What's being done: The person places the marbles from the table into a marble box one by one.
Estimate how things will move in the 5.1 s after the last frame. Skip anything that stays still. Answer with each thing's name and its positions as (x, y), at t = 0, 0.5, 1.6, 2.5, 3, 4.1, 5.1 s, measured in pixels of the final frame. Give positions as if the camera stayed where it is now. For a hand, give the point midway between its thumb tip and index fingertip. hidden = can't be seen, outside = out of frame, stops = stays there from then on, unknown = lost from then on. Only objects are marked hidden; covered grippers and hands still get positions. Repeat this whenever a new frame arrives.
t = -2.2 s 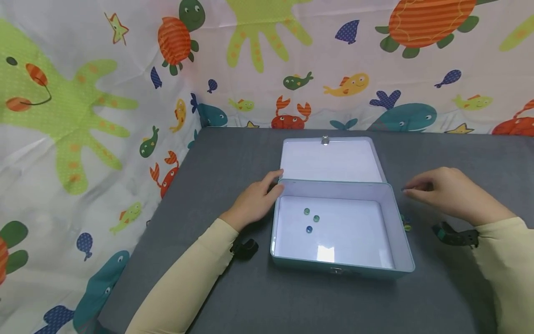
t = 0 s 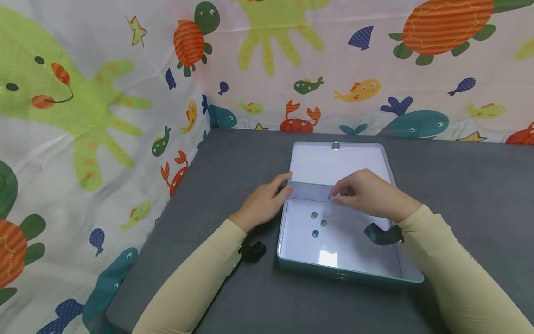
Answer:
blue glass marble: (330, 198) (321, 208) (319, 220) (328, 236) stops
right hand: (334, 201) (323, 210) (323, 221) (323, 208) (327, 196) (365, 192) (403, 199)

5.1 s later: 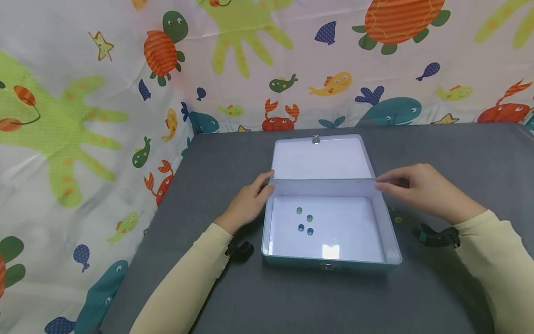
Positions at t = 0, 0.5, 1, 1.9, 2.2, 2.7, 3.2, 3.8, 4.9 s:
green glass marble: (392, 211) (392, 211) (392, 211) (391, 208) (391, 203) (397, 191) (390, 179) (368, 176) (322, 188)
right hand: (377, 187) (388, 195) (393, 206) (392, 207) (393, 204) (398, 192) (392, 181) (370, 180) (326, 192)

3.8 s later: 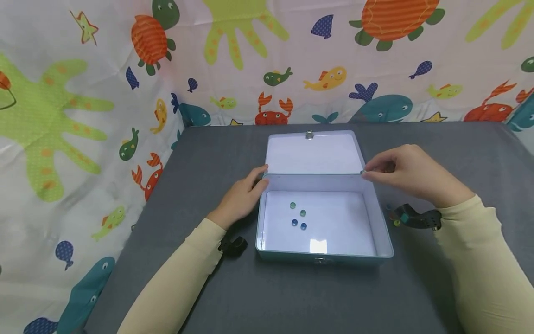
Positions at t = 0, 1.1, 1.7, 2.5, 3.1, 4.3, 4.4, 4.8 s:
green glass marble: (363, 173) (319, 184) (302, 189) (303, 203) (300, 217) stops
right hand: (364, 177) (321, 188) (305, 193) (305, 205) (303, 208) (309, 190) (312, 189) (325, 185)

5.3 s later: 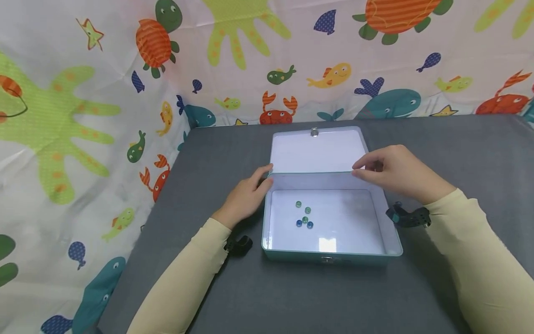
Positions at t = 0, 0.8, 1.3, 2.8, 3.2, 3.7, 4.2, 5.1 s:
yellow-green glass marble: hidden hidden hidden (390, 184) (392, 174) (379, 172) (360, 174) (329, 183)
right hand: (355, 174) (384, 179) (387, 191) (393, 185) (395, 178) (382, 177) (363, 177) (331, 185)

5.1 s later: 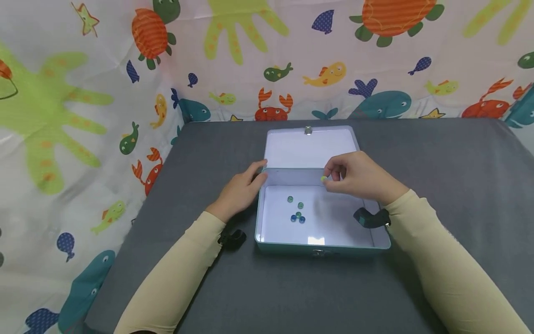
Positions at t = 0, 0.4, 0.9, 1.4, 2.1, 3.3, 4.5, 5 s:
yellow-green glass marble: (324, 179) (306, 180) (292, 180) (279, 187) (280, 199) (282, 204) stops
right hand: (326, 182) (310, 182) (295, 182) (282, 188) (283, 199) (281, 200) (292, 188) (299, 183)

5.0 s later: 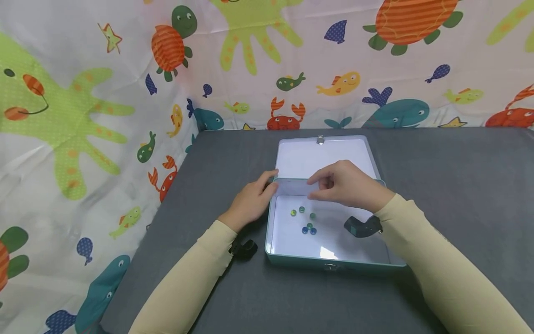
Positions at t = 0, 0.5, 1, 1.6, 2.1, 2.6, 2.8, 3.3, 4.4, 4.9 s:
blue glass marble: hidden hidden (405, 214) (405, 214) (405, 214) (405, 214) (405, 214) (405, 214) (403, 211) (400, 203)
right hand: (311, 193) (326, 186) (341, 188) (361, 190) (382, 190) (397, 195) (400, 197) (405, 205) (405, 213) (405, 205)

